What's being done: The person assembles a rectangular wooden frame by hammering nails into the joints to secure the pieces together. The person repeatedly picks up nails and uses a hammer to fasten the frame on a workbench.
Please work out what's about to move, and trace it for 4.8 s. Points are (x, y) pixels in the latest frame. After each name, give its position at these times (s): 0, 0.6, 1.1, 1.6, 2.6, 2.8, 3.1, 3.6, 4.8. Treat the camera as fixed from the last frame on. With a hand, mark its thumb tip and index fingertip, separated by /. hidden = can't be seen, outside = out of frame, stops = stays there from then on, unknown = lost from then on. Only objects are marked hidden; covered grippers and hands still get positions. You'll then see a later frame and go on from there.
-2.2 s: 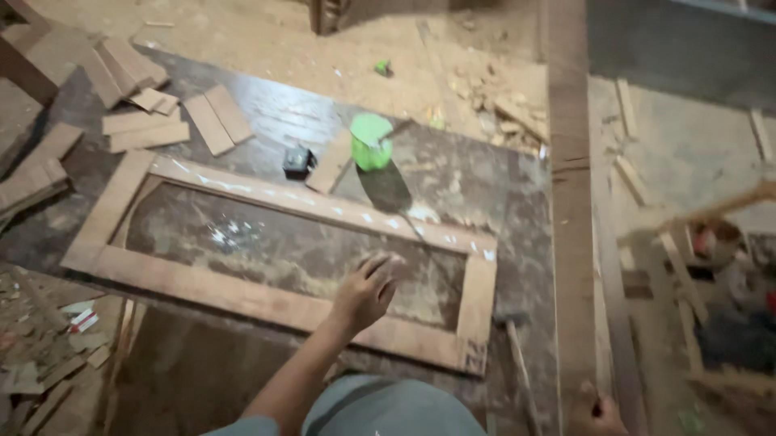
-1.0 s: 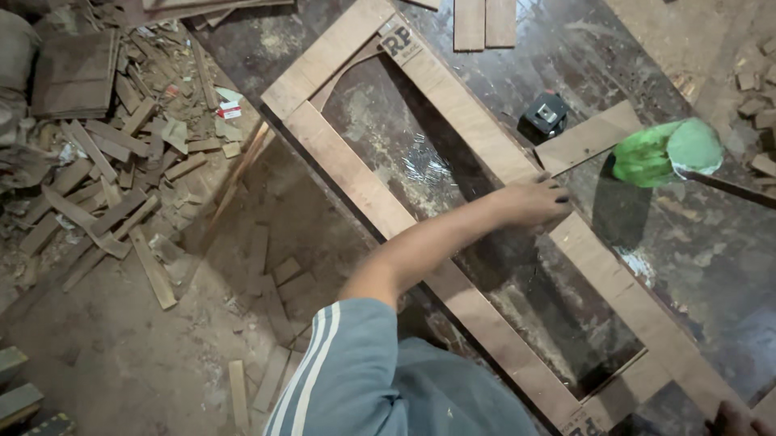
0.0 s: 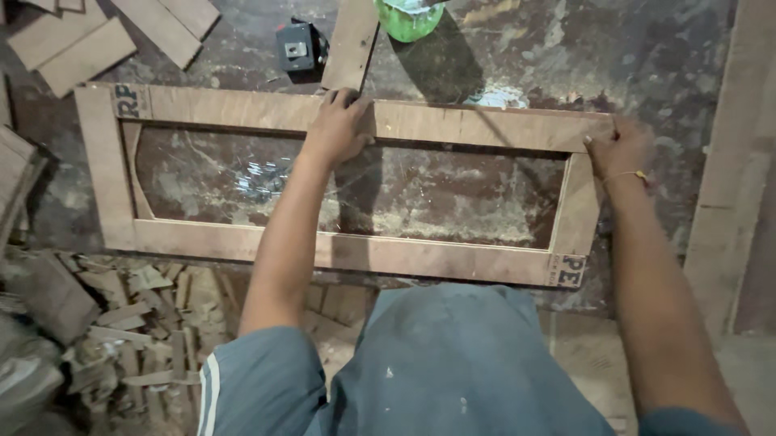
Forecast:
long plywood strip stamped RP: (361, 119) (376, 132) (356, 132) (354, 136) (379, 130) (413, 127) stops
hammer with wooden handle: (645, 267) (645, 267) (645, 267) (645, 267) (645, 267) (645, 267) (645, 267) (599, 277) (601, 192)
few small steel nails: hidden hidden hidden hidden hidden hidden (259, 168) (426, 190) hidden
left hand: (366, 141)/(368, 99) (361, 146)/(359, 109) (252, 135)/(255, 103) (250, 138)/(253, 105) (259, 180)/(253, 172) (270, 178)/(258, 169) (269, 173)/(262, 171) (428, 182)/(423, 169) (541, 147)/(553, 137)
right hand: (586, 139)/(606, 130) (563, 144)/(566, 132) unknown

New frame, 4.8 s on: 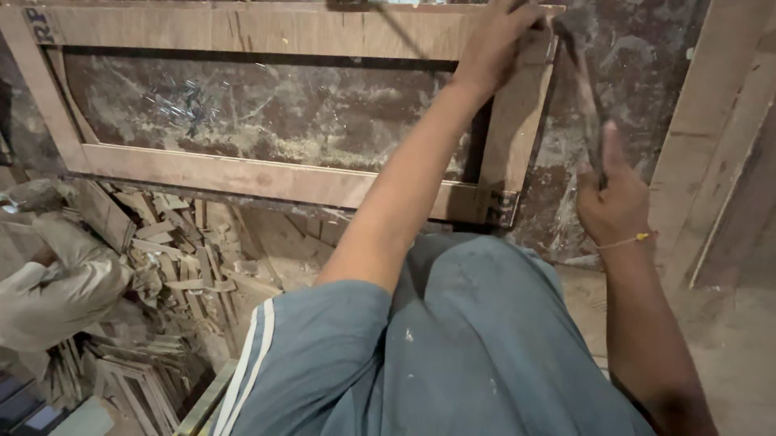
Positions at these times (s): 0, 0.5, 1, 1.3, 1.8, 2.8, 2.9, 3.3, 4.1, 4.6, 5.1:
hammer with wooden handle: (584, 91) (563, 75) (619, 83) (638, 98) (572, 76) (642, 156) (639, 159) (622, 122) (559, 81) (644, 127) (568, 98)
left hand: (526, 27)/(542, 10) (523, 27)/(540, 12) (521, 8)/(525, 2) outside outside (498, 34)/(501, 40) (504, 35)/(506, 40) (531, 32)/(531, 22) (506, 29)/(517, 3) (506, 26)/(515, 3) (512, 19)/(515, 1)
right hand: (586, 170)/(612, 126) (584, 159)/(591, 111) (604, 161)/(623, 126) (617, 171)/(631, 138) (585, 156)/(596, 115) (585, 207)/(592, 181) (590, 207)/(580, 193) (582, 199)/(617, 161) (579, 166)/(581, 126) (586, 179)/(601, 158) (582, 169)/(578, 145)

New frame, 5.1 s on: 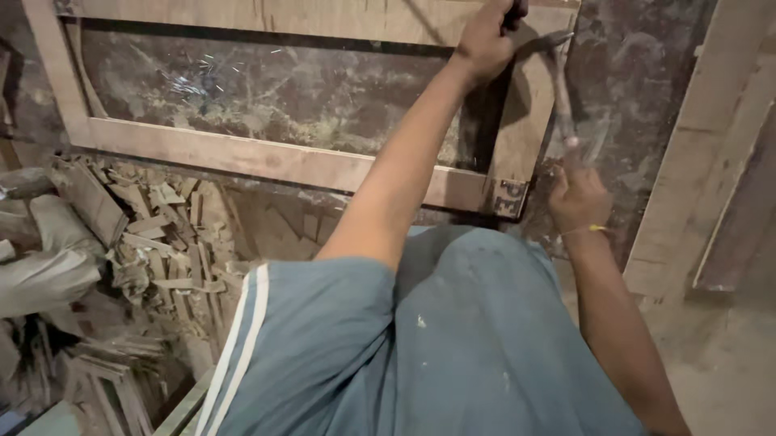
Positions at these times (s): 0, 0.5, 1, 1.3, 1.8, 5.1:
hammer with wooden handle: (563, 97) (560, 120) (422, 84) (311, 58) (167, 16) outside
few small steel nails: hidden (401, 75) (278, 97) (172, 66) outside hidden
left hand: (512, 33)/(515, 16) (411, 78)/(412, 49) (270, 96)/(275, 84) (170, 65)/(177, 56) outside unknown
right hand: (570, 176)/(567, 151) (538, 197)/(564, 163) (434, 164)/(444, 133) (333, 133)/(339, 98) (206, 71)/(188, 30) (129, 34)/(94, 20)

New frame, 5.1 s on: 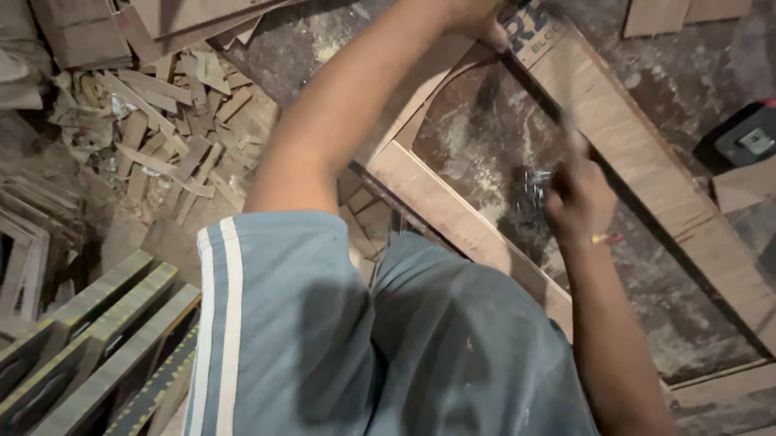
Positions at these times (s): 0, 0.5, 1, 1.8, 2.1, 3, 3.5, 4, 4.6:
hammer with wooden handle: (567, 85) (602, 96) (565, 63) (642, 285) (656, 271) (622, 215) (551, 59) (574, 42) (596, 73)
few small steel nails: hidden hidden hidden hidden (576, 204) (522, 58) outside hidden hidden
right hand: (566, 180)/(568, 159) (572, 175)/(579, 142) (561, 172)/(574, 126) (590, 321)/(588, 331) (601, 311)/(598, 324) (588, 272)/(586, 271) (556, 138)/(570, 150) (557, 122)/(571, 133) (555, 128)/(561, 136)

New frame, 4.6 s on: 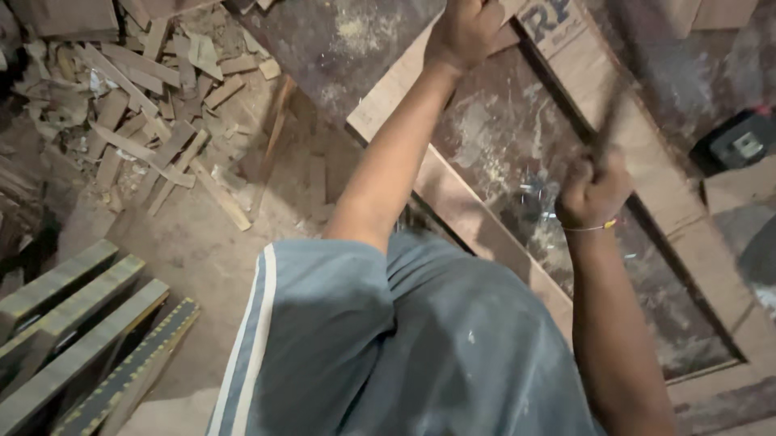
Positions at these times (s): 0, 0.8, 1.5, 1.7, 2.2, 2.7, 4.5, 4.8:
hammer with wooden handle: (616, 103) (592, 146) (648, 404) (666, 411) (690, 393) (726, 397) (696, 409) (732, 403)
few small steel nails: hidden hidden (610, 258) (662, 293) (718, 323) (718, 318) hidden hidden
left hand: (494, 6)/outside (500, 9)/outside (622, 266)/(620, 261) (669, 296)/(674, 289) (717, 323)/(728, 316) (714, 316)/(724, 318) (716, 301)/(734, 292) (721, 308)/(747, 299)
right hand: (574, 153)/(576, 160) (570, 214)/(574, 225) (596, 409)/(586, 403) (610, 427)/(596, 424) (633, 422)/(666, 421) (667, 425)/(716, 430) (652, 403)/(687, 412) (673, 413)/(710, 427)

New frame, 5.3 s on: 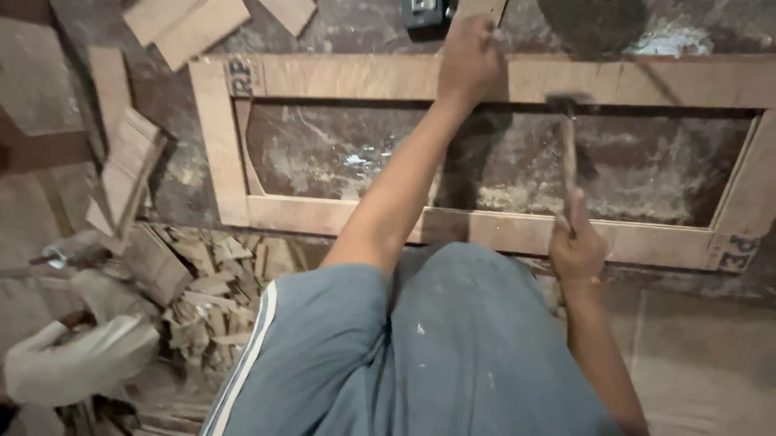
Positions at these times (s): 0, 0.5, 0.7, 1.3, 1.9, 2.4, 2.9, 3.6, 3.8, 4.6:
hammer with wooden handle: (569, 155) (626, 208) (630, 214) (630, 214) (629, 211) (650, 199) (627, 158) (668, 173) (625, 156) (659, 162)
few small steel nails: hidden (475, 146) (477, 177) (471, 188) (476, 171) (547, 131) (612, 91) hidden hidden hidden
left hand: (488, 44)/(484, 22) (470, 135)/(482, 130) (481, 180)/(489, 166) (469, 172)/(488, 180) (474, 179)/(476, 187) (551, 134)/(551, 123) (591, 101)/(614, 86) (595, 99)/(609, 80) (586, 91)/(601, 68) (600, 68)/(597, 60)
right hand: (562, 215)/(582, 186) (587, 264)/(618, 240) (592, 267)/(624, 244) (590, 269)/(620, 246) (590, 267)/(620, 244) (611, 255)/(633, 247) (612, 221)/(617, 232) (627, 226)/(629, 231) (611, 222)/(616, 230) (623, 219)/(626, 227)

